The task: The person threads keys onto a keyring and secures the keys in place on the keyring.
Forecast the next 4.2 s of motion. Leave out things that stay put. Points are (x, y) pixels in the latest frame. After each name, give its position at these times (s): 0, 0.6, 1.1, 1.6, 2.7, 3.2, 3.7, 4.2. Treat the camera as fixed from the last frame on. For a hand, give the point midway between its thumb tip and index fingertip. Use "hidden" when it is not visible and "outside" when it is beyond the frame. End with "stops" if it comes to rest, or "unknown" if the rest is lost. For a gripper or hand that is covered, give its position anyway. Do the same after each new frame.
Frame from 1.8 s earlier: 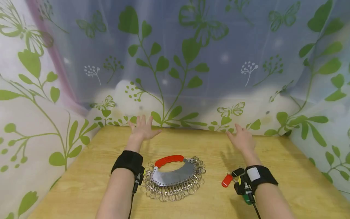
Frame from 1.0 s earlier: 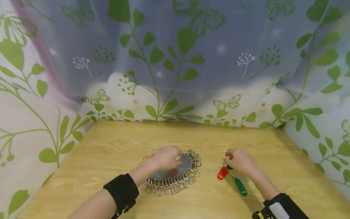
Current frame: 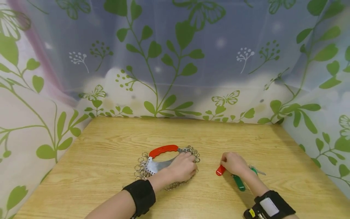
key with red tag: (221, 170) (222, 172) (223, 172) (220, 172) (207, 171) (205, 170) (205, 173) (201, 173)
left hand: (195, 168) (193, 168) (193, 167) (191, 162) (193, 161) (193, 158) (195, 159) (195, 162)
right hand: (219, 160) (219, 161) (219, 161) (215, 160) (198, 159) (197, 156) (198, 159) (198, 160)

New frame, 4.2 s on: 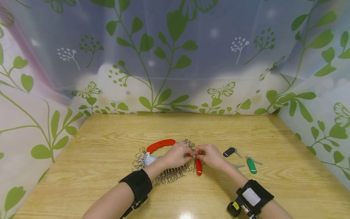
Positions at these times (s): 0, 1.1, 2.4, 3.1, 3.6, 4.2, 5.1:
key with red tag: (199, 167) (199, 168) (206, 169) (200, 169) (200, 167) (200, 166) (197, 166)
right hand: (195, 154) (196, 156) (205, 156) (198, 155) stops

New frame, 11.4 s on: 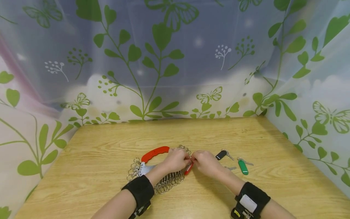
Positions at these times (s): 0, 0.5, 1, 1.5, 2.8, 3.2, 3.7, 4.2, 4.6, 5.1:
key with red tag: (189, 168) (191, 170) (191, 171) (191, 170) (191, 170) (192, 172) (195, 175) (191, 173) (192, 168) (194, 159)
left hand: (190, 159) (190, 161) (189, 162) (190, 161) (187, 161) (187, 162) (189, 163) (183, 163) (182, 160) (180, 154)
right hand: (193, 158) (193, 157) (192, 158) (192, 158) (193, 158) (193, 159) (194, 160) (192, 169) (195, 165) (193, 157)

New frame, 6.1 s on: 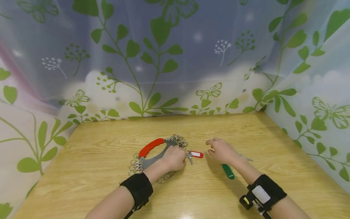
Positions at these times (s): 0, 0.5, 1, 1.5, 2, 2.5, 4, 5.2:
key with green tag: (228, 172) (228, 172) (229, 172) (226, 171) (217, 167) (197, 170) (195, 170) (193, 164)
left hand: (181, 159) (181, 162) (181, 157) (182, 156) (182, 157) (181, 157) (179, 155) (178, 152)
right hand: (206, 146) (217, 150) (222, 161) (220, 159) (210, 158) (192, 159) (190, 159) (187, 153)

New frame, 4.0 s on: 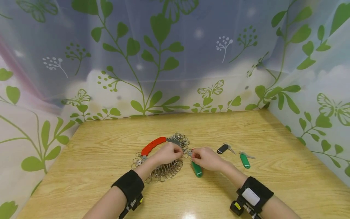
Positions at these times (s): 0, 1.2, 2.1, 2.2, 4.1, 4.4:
key with green tag: (197, 169) (195, 163) (198, 164) (198, 164) (191, 161) (191, 160)
right hand: (191, 157) (189, 152) (191, 152) (191, 152) (183, 151) (184, 151)

